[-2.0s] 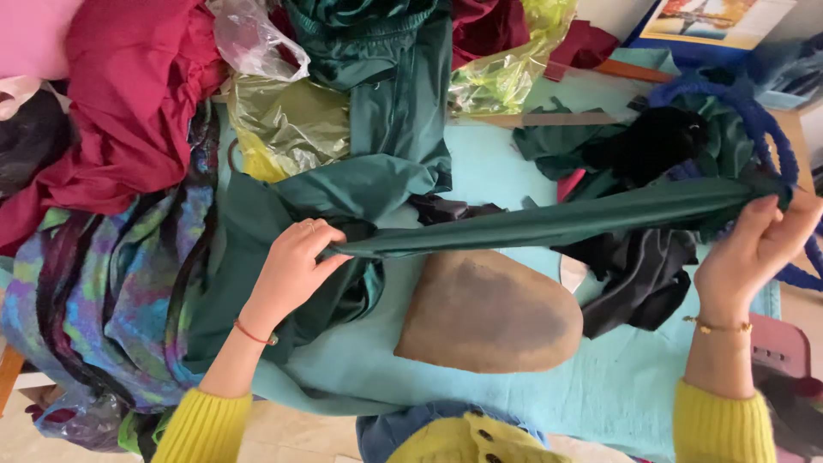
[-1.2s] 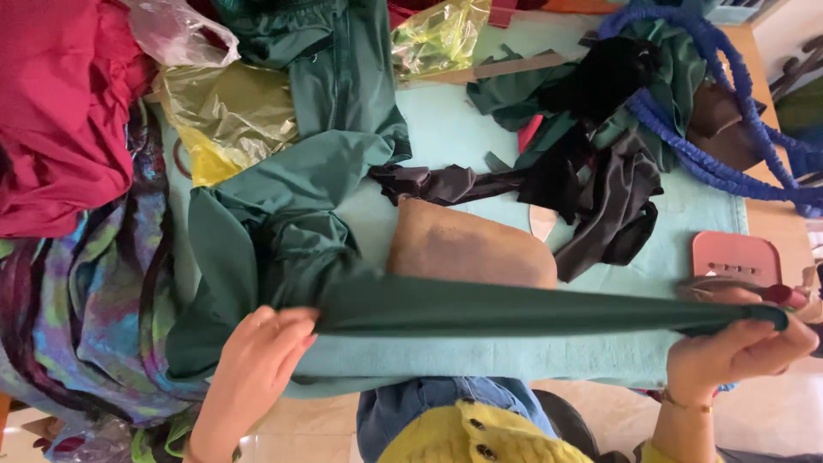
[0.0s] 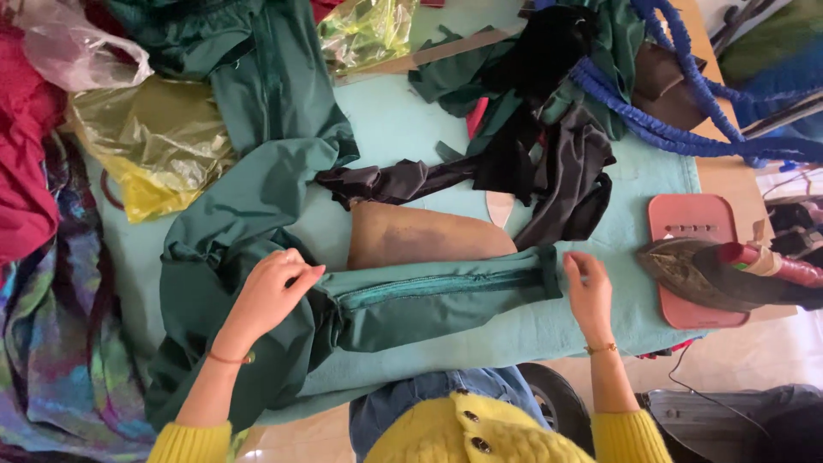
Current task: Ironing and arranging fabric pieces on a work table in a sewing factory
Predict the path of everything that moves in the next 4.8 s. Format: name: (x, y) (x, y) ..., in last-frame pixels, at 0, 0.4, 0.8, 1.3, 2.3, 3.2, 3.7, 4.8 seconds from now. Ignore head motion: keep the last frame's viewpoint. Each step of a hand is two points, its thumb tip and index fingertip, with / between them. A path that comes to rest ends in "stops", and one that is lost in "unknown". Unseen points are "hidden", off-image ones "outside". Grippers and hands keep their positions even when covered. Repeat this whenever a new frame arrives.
dark green garment: (306, 306) (310, 305) (281, 293) (281, 343) (317, 286) (316, 280) (316, 286) (318, 291)
left hand: (319, 274)/(312, 284) (311, 291)/(310, 280) (283, 314)/(288, 306) (232, 400)/(243, 401) (336, 259)/(330, 254) (342, 318)/(354, 340) (350, 311)/(356, 332) (337, 321)/(340, 348)
right hand: (567, 258)/(566, 254) (575, 257)/(577, 264) (710, 260)/(711, 259) (773, 316)/(763, 318) (533, 255)/(540, 237) (354, 221)/(364, 222) (358, 220)/(368, 222) (353, 228)/(363, 224)

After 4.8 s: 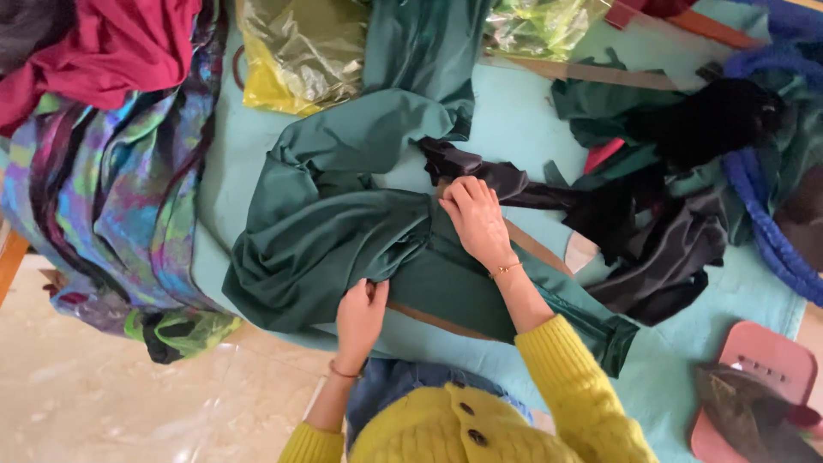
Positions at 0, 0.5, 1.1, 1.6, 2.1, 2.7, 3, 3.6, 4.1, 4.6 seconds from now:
dark green garment: (379, 242) (402, 237) (411, 228) (413, 225) (414, 224) (394, 213) (417, 218) (400, 220) stops
black velvet pressing cloth: (682, 141) (682, 141) (682, 141) (682, 141) (682, 141) (682, 141) (682, 141) (682, 141) (682, 141) (709, 161)
black satin fabric scrap: (666, 264) (666, 264) (666, 264) (666, 264) (666, 264) (666, 264) (671, 257) (750, 253) (743, 271) (743, 271)
left hand: (383, 277)/(374, 302) (505, 320)/(514, 288) (543, 337)/(561, 296) (548, 334)/(565, 294) (556, 334)/(574, 291) (454, 266)/(463, 223) (501, 314)/(502, 253) (503, 299)/(495, 254) (505, 301)/(499, 256) (500, 281)/(495, 235)
right hand: (440, 202)/(451, 203) (616, 293)/(614, 294) (564, 313)/(581, 317) (577, 307)/(580, 308) (585, 312)/(592, 320) (604, 310)/(616, 313) (650, 304)/(658, 299) outside (726, 163)/(743, 163) outside

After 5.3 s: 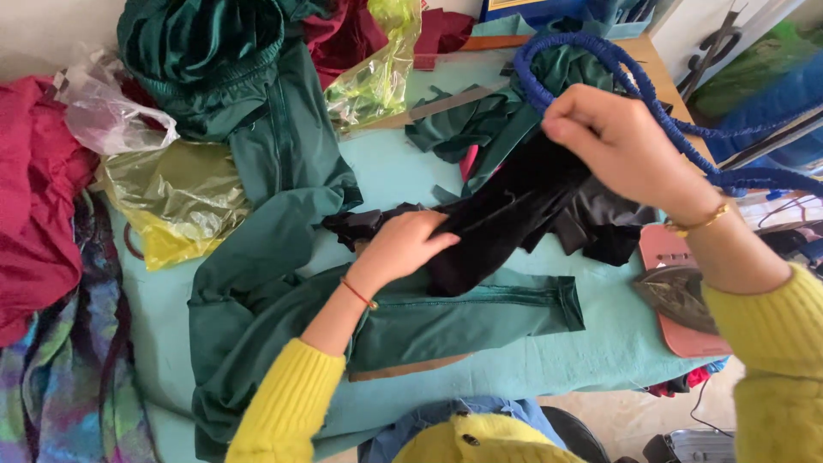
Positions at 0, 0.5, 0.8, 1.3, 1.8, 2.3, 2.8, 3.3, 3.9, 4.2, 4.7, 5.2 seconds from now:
black velvet pressing cloth: (508, 212) (482, 214) (483, 262) (476, 308) (481, 300) (474, 311) (405, 354) stops
steam iron with red handle: (682, 296) (682, 296) (682, 296) (682, 296) (682, 296) (711, 307) (503, 353) (278, 388) (441, 347) (335, 347) (417, 327) (392, 322)
left hand: (457, 237)/(446, 241) (333, 202)/(361, 185) (347, 256)/(363, 261) (460, 345)/(454, 306) (421, 333)/(391, 295) (485, 336)/(467, 296) (405, 335)/(382, 308) (339, 344)/(331, 322) (333, 345)/(329, 323) (308, 352)/(305, 331) (306, 350)/(305, 330) (314, 345)/(312, 327)
right hand: (552, 123)/(552, 136) (620, 175)/(605, 147) (657, 263)/(632, 223) (492, 329)/(487, 290) (553, 323)/(555, 280) (723, 304)/(741, 283) (562, 315)/(566, 290) (391, 310)/(408, 287) (502, 322)/(516, 293) (371, 308)/(388, 284) (453, 315)/(472, 290) (398, 310)/(415, 282)

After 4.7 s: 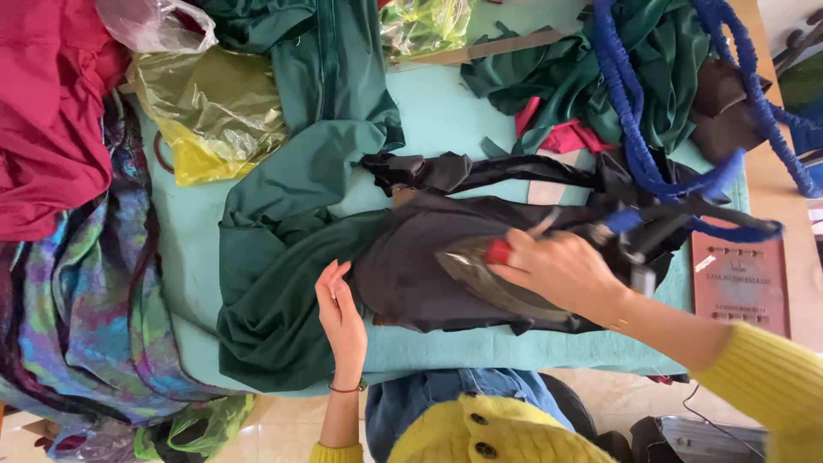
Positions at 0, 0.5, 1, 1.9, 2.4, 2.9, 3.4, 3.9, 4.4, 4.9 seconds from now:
dark green garment: (319, 253) (319, 253) (319, 253) (319, 253) (319, 253) (319, 253) (332, 253) stops
black velvet pressing cloth: (476, 251) (476, 251) (476, 251) (476, 251) (592, 260) (652, 212) (654, 220) stops
steam iron with red handle: (517, 274) (481, 262) (543, 274) (753, 315) (776, 318) stops
left hand: (337, 283)/(336, 264) (346, 280)/(344, 262) (363, 273)/(357, 259) (375, 257)/(379, 259) (580, 339)/(579, 334) (469, 226)/(460, 211) (417, 265)/(410, 247) (449, 273)/(446, 236) (470, 282)/(469, 241) (433, 258)/(429, 223)
right hand: (495, 271)/(520, 249) (440, 258)/(462, 231) (521, 273)/(544, 252) (767, 301)/(801, 307) (598, 302)/(544, 275) (680, 179)/(714, 134) (568, 272)/(569, 261) (564, 251)/(565, 254) (560, 255)/(564, 261) (525, 264)/(543, 226)

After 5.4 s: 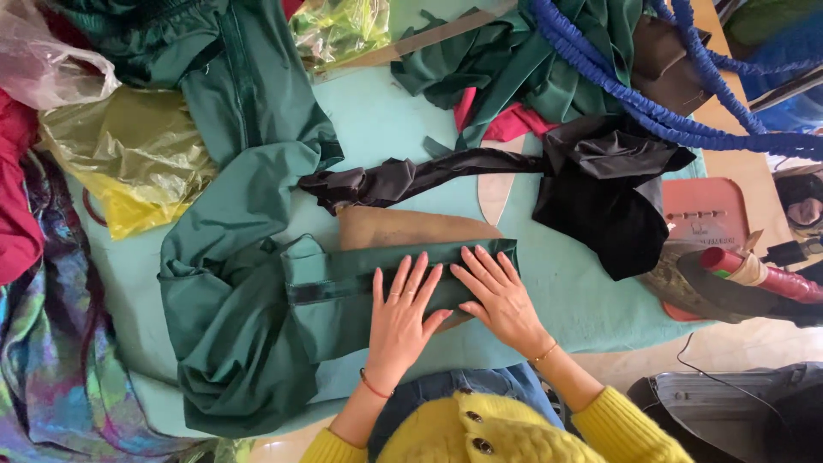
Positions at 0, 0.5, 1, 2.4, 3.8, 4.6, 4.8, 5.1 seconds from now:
black velvet pressing cloth: (607, 199) (607, 199) (605, 179) (543, 203) (455, 265) (435, 269) stops
steam iron with red handle: (723, 283) (723, 283) (723, 283) (723, 283) (723, 283) (603, 307) (487, 297) (413, 296)
left hand: (454, 312)/(441, 266) (431, 307)/(406, 270) (427, 304)/(411, 275) (570, 165)/(576, 154) (416, 318)/(402, 277) (385, 319)/(358, 285) (374, 314)/(347, 285) (346, 309)/(329, 284)
right hand: (454, 308)/(451, 266) (514, 268)/(511, 235) (624, 200)/(621, 214) (563, 215)/(561, 140) (499, 323)/(492, 274) (617, 296)/(613, 276) (469, 301)/(495, 282) (393, 298)/(417, 274)

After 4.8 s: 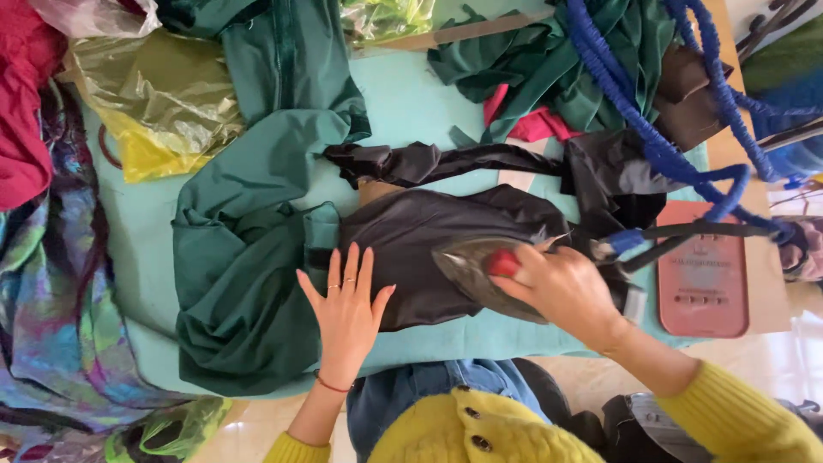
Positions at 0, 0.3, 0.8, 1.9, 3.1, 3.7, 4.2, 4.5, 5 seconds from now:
black velvet pressing cloth: (444, 251) (444, 251) (444, 251) (444, 251) (444, 251) (444, 251) (576, 258) (613, 208) (600, 212)
steam iron with red handle: (514, 274) (446, 261) (545, 284) (518, 274) (527, 279) (711, 303) (732, 293) stops
left hand: (394, 283)/(371, 251) (368, 274)/(353, 248) (369, 272)/(353, 246) (375, 262)/(365, 244) (349, 267)/(334, 256) (363, 255)/(357, 261) (632, 354)/(631, 340) (513, 288)/(514, 263) (508, 281)/(507, 252)
right hand: (492, 280)/(520, 263) (421, 266)/(448, 246) (535, 292)/(563, 270) (496, 283)/(523, 262) (499, 293)/(527, 263) (706, 298)/(739, 282) (631, 312)/(591, 279) (688, 216)/(697, 154) (523, 269)/(526, 261)

